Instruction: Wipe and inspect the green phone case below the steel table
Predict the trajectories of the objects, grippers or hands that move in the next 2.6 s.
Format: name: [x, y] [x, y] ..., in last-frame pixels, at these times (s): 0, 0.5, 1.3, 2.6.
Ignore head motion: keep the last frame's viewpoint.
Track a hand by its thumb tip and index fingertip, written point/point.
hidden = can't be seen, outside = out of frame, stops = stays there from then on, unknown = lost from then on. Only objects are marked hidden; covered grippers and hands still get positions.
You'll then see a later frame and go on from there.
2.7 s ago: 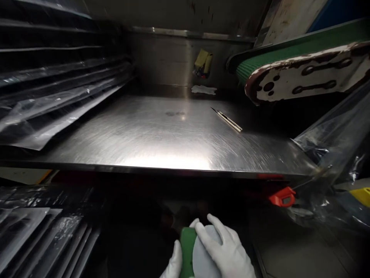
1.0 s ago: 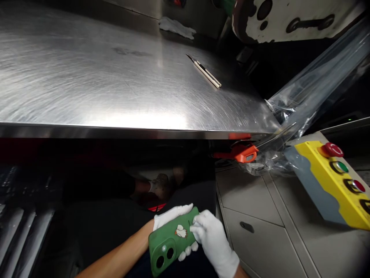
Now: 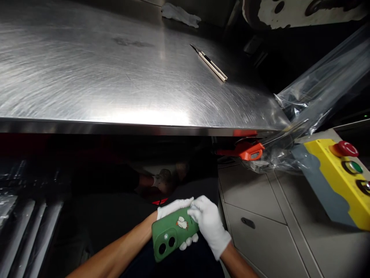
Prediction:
round grey pad: hidden [204, 206] [208, 206] [192, 211]
left hand: [193, 198]/[200, 234] [190, 195]/[202, 233] [192, 196]/[203, 235] [187, 190]/[197, 207]
right hand: [190, 209]/[194, 217] [212, 204]/[207, 192] [203, 213]/[205, 209] [185, 223]/[187, 204]

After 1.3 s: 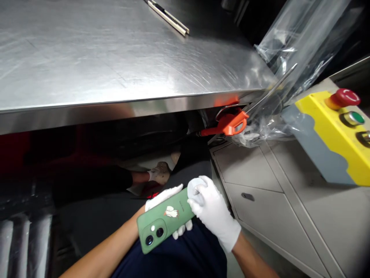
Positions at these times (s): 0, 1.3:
phone in green case: [168, 219] [157, 224]
round grey pad: [197, 192] [181, 200]
left hand: [181, 185]/[194, 221] [173, 181]/[186, 195]
right hand: [193, 200]/[195, 195] [174, 214]/[175, 194]

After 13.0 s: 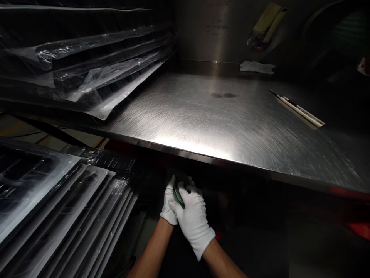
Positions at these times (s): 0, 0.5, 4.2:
right hand: [173, 199]/[176, 187] [191, 220]/[180, 199] [194, 221]/[185, 198]

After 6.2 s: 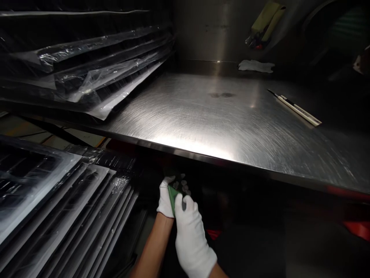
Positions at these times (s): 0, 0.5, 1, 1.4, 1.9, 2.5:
phone in green case: hidden [171, 185] [175, 195] stops
round grey pad: [184, 205] [179, 195] [195, 220] [195, 205] [189, 215] [183, 206]
right hand: [190, 213]/[180, 195] [183, 209]/[175, 196] [204, 234]/[193, 205] [198, 209]/[196, 193] [191, 225]/[177, 207] [188, 216]/[177, 202]

